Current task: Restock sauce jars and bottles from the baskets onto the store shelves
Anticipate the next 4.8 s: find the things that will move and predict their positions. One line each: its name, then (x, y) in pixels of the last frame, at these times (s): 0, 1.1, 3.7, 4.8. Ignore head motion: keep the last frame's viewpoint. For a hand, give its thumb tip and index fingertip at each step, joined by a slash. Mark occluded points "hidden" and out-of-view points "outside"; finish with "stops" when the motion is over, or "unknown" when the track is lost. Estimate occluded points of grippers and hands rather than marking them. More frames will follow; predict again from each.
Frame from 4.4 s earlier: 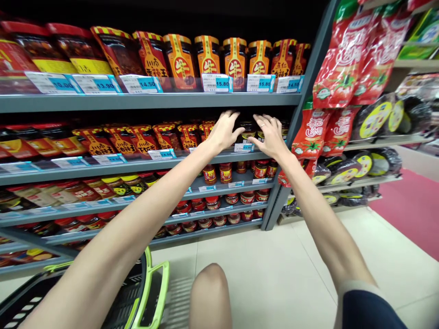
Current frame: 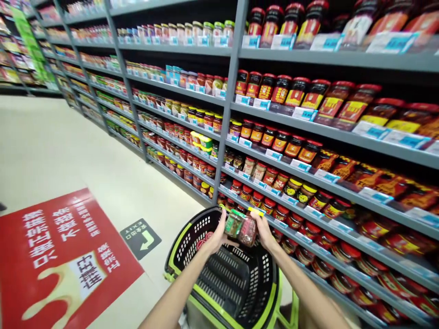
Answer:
bundled yellow-lid and green-lid sauce jars: (241, 227) (250, 230) (251, 208) (249, 219)
left hand: (230, 213)/(242, 221) (242, 218)/(255, 226) (219, 171)/(224, 174) (240, 216)/(240, 223)
right hand: (253, 215)/(250, 216) (260, 227)/(255, 238) (259, 207)/(258, 205) (259, 213)/(253, 212)

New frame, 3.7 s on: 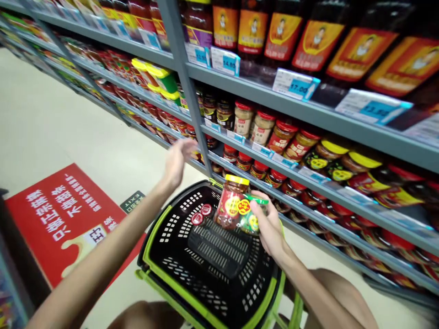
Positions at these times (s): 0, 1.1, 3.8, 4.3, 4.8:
bundled yellow-lid and green-lid sauce jars: (239, 207) (233, 225) hidden outside outside
left hand: (183, 138)/(197, 142) (216, 228)/(226, 222) unknown
right hand: (254, 204)/(256, 192) (253, 219)/(247, 205) outside outside outside

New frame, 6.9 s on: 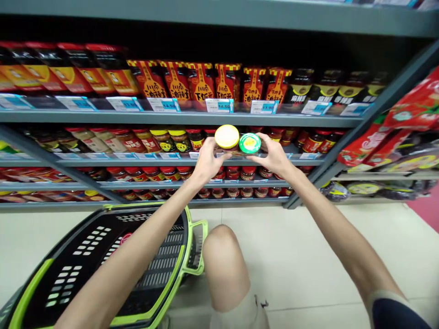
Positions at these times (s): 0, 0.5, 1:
left hand: (232, 156)/(228, 143) (229, 150)/(222, 129) (233, 146)/(229, 135)

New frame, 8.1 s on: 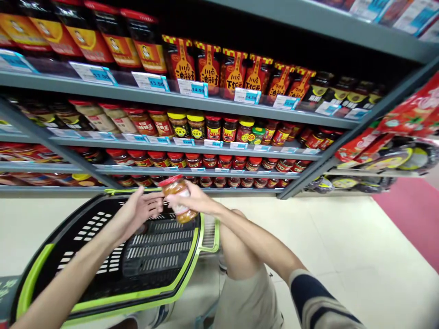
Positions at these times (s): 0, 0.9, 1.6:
red-lid sauce jar with white label: (179, 198) (188, 192) (197, 186)
left hand: (151, 188)/(165, 196) (189, 204)/(190, 199) (183, 206)/(184, 210)
right hand: (166, 200)/(168, 188) (177, 184)/(180, 185) (190, 177)/(193, 175)

